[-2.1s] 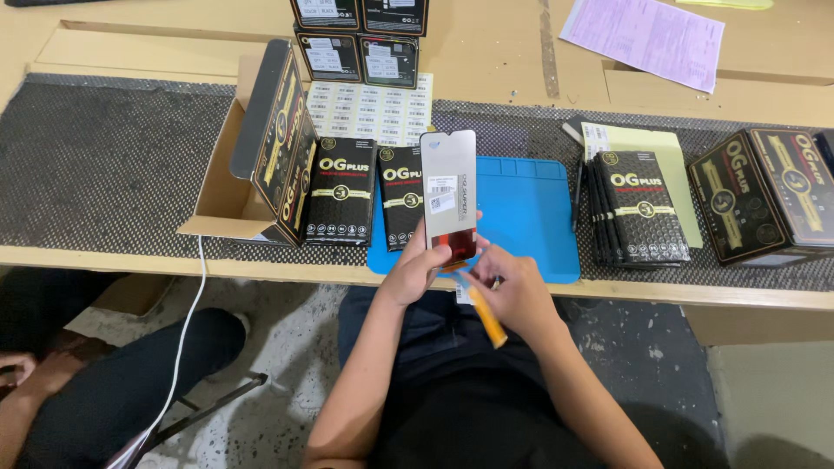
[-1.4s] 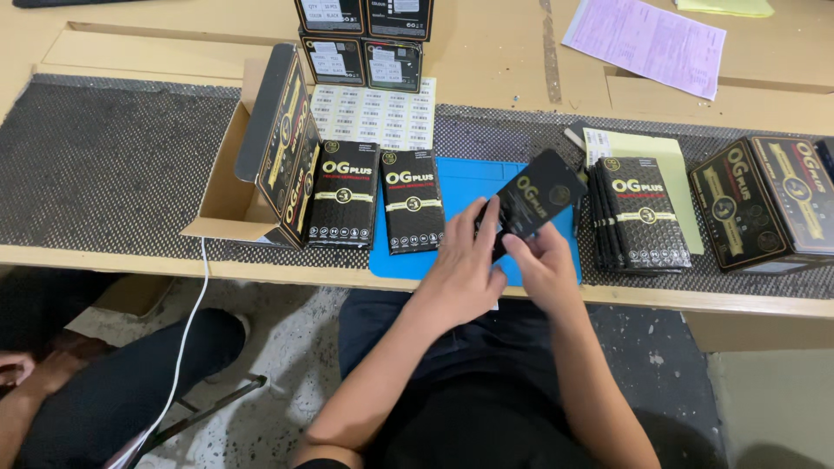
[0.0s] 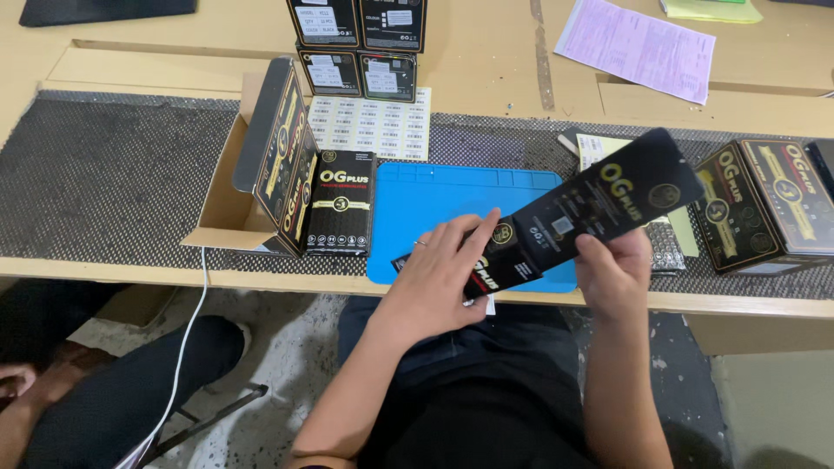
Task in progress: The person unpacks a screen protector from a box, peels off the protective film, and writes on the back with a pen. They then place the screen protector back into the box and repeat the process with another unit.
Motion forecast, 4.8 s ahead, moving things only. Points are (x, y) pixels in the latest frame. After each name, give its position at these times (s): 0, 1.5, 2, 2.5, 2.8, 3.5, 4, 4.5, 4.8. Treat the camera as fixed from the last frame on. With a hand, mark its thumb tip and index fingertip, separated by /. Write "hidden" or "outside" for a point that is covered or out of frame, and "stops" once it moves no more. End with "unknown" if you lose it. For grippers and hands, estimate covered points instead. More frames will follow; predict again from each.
black OG Plus bubble sleeve: (472, 267) (659, 197) (643, 203) (653, 210) stops
black OG Plus bubble sleeve: (341, 202) (341, 202) (341, 202) (400, 197) (395, 211) (494, 261) (504, 272) (485, 256) (437, 200)
phone screen panel with orange flex cable: hidden hidden hidden hidden hidden hidden hidden (595, 267) (623, 252)
left hand: (476, 300)/(499, 212) (636, 290)/(629, 226) (628, 294)/(623, 230) (458, 233)/(418, 196) (423, 242)/(399, 214) (463, 288)/(503, 238) (469, 300)/(513, 246) (458, 299)/(455, 250) (453, 244)/(417, 221)
right hand: (582, 240)/(588, 210) (663, 225)/(674, 210) (668, 225)/(672, 204) (681, 297)/(673, 299) (605, 289)/(593, 288) (575, 262)/(561, 262) (569, 273)/(562, 273) (641, 281)/(623, 276) (680, 279)/(664, 273)

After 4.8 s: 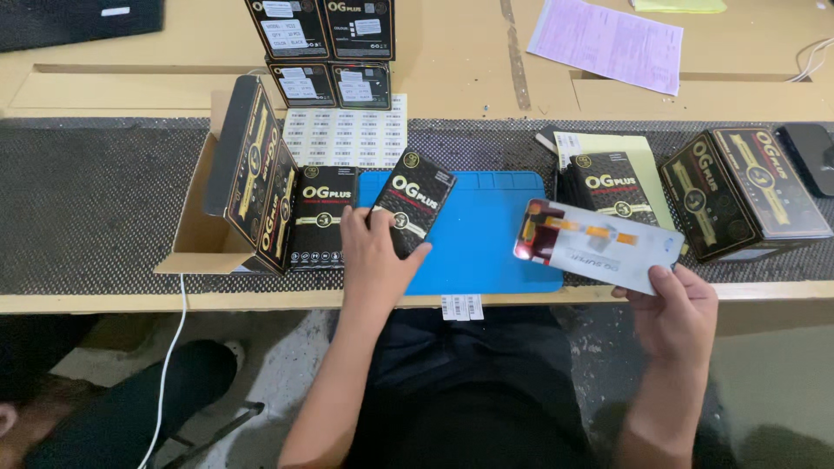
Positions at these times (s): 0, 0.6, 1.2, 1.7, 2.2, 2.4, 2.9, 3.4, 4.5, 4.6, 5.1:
black OG Plus bubble sleeve: (409, 206) (395, 204) (381, 208) stops
phone screen panel with orange flex cable: (598, 246) (564, 266) (518, 243) (476, 157) (444, 157) (449, 160) (452, 161) (455, 162) (431, 157) (434, 158) (439, 163)
left hand: (428, 249)/(390, 228) (415, 236)/(414, 219) (483, 267)/(505, 239) (454, 190)/(461, 160) (457, 247)/(445, 162) (458, 252)/(449, 162) (454, 232)/(452, 166) (460, 233)/(454, 166) (444, 220)/(428, 158) (444, 221)/(429, 159) (446, 230)/(439, 168)
right hand: (655, 269)/(639, 265) (623, 278)/(607, 270) (563, 203)/(554, 207) (478, 207)/(484, 177) (465, 238)/(461, 234) (459, 239)/(457, 236) (472, 231)/(477, 260) (459, 237)/(476, 260) (457, 276)/(455, 263) (462, 291)/(464, 258) (471, 313)/(467, 302)

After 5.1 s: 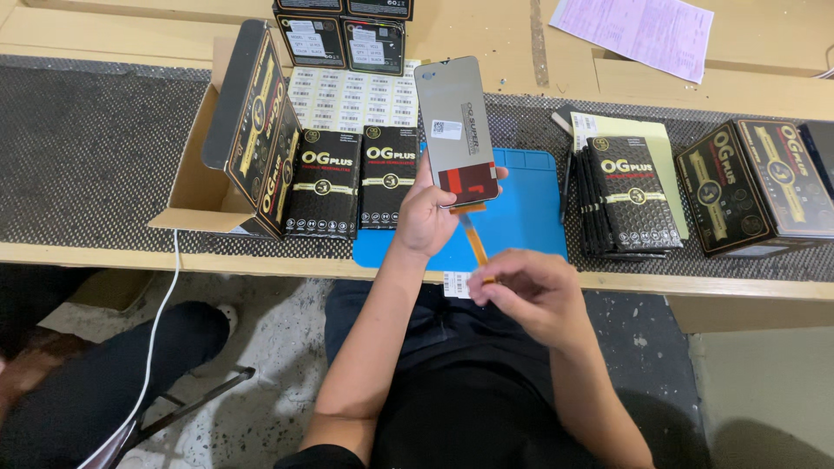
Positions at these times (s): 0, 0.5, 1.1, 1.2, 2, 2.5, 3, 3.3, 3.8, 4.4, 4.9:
phone screen panel with orange flex cable: (456, 132) (458, 132) (461, 133) (461, 133) (478, 143) (460, 134) (471, 135) (482, 134) (480, 138) (526, 178) (514, 209)
left hand: (456, 205)/(452, 139) (456, 203)/(454, 136) (458, 204)/(458, 138) (459, 204)/(460, 139) (472, 204)/(469, 150) (466, 190)/(456, 141) (471, 193)/(455, 136) (478, 193)/(467, 134) (477, 212)/(480, 147) (488, 232)/(505, 182) (480, 202)/(489, 163)
right hand: (479, 289)/(475, 277) (471, 266)/(468, 249) (470, 265)/(469, 254) (471, 266)/(469, 252) (487, 151)/(477, 143) (448, 215)/(504, 142) (479, 212)/(510, 158) (500, 208)/(517, 171) (502, 207)/(519, 167) (554, 180)/(568, 128) (531, 270)/(550, 235)

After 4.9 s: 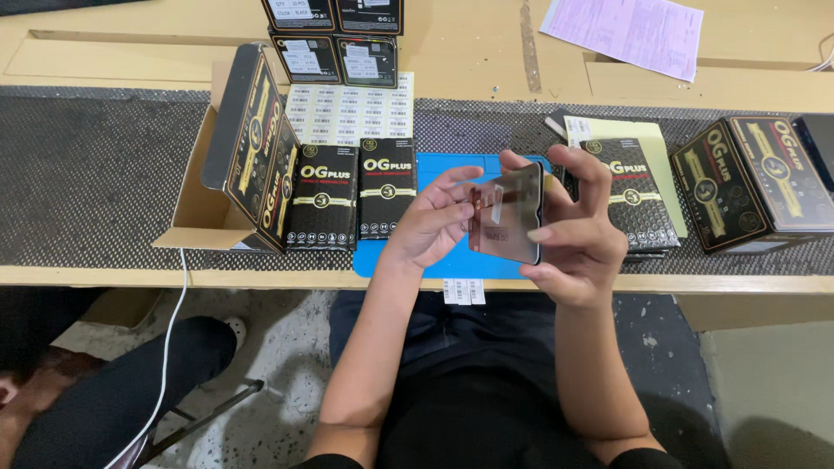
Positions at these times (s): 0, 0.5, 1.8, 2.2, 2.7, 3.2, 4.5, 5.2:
phone screen panel with orange flex cable: (507, 215) (510, 212) (508, 181) (509, 188) (509, 187) (507, 188) (519, 214) (494, 223)
left hand: (475, 209)/(482, 170) (479, 214)/(484, 177) (524, 259)/(513, 181) (526, 256)/(528, 194) (520, 254)/(522, 213) (523, 258)/(524, 226) (525, 239)/(531, 236) (483, 240)/(476, 234)
right hand: (523, 275)/(540, 240) (526, 268)/(545, 196) (517, 170)/(539, 144) (513, 175)/(510, 147) (510, 178)/(502, 146) (507, 182)/(489, 151) (516, 238)/(536, 134) (485, 244)/(531, 143)

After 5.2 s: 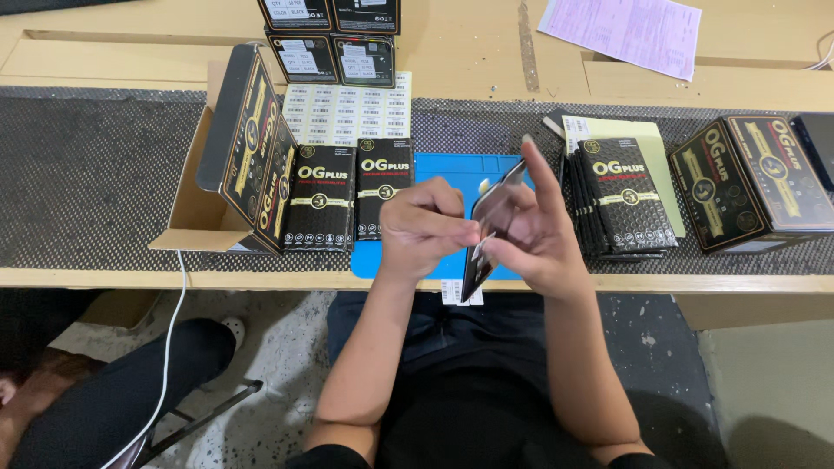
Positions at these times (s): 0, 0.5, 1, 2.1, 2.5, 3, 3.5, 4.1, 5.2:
phone screen panel with orange flex cable: (493, 224) (507, 195) (504, 189) (462, 178) (475, 189) (463, 196) stops
clear printed protective film: hidden hidden hidden (455, 191) (485, 252) (469, 244) stops
left hand: (481, 241)/(474, 235) (463, 224)/(469, 206) (455, 227)/(466, 211) (426, 227)/(430, 213) (433, 228)/(437, 211) (414, 231)/(420, 217) (412, 229)/(402, 197) (406, 227)/(393, 193) (400, 228)/(392, 194)
right hand: (483, 244)/(529, 144) (502, 187)/(508, 163) (565, 180)/(522, 160) (455, 224)/(454, 234) (534, 275)/(535, 273) (539, 247)/(535, 247) (531, 248)/(529, 247) (527, 254)/(526, 254) (534, 248)/(531, 246)

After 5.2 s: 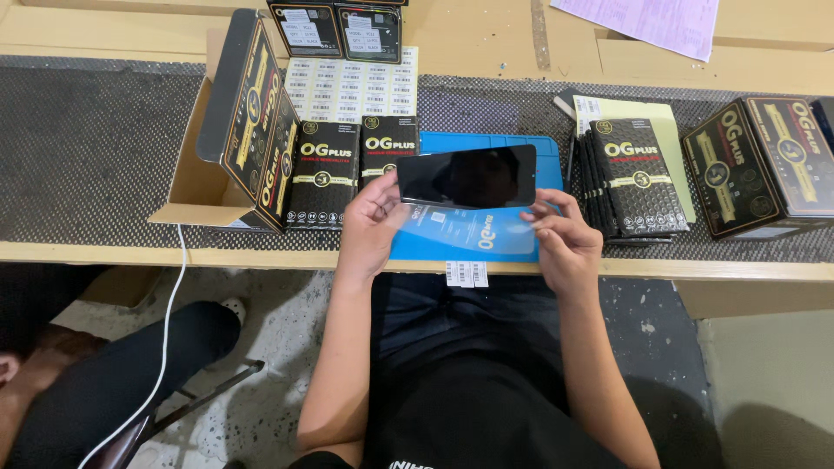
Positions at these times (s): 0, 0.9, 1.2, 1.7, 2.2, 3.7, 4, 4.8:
phone screen panel with orange flex cable: (467, 177) (469, 199) (469, 203) (476, 211) (478, 225) (481, 234) (484, 237) (478, 247)
clear printed protective film: (467, 228) (472, 200) (472, 204) (476, 209) (478, 219) (481, 214) (487, 205) (477, 223)
left hand: (402, 209)/(395, 173) (407, 216)/(410, 177) (407, 216)/(410, 180) (414, 219)/(418, 192) (416, 207)/(418, 210) (416, 206)/(417, 208) (420, 212)/(422, 213) (415, 212)/(415, 213)
right hand: (538, 231)/(536, 228) (543, 221)/(547, 213) (537, 230)/(540, 225) (548, 224)/(547, 229) (550, 222)/(551, 226) (557, 212)/(563, 219) (560, 173)/(563, 180) (547, 221)/(555, 223)

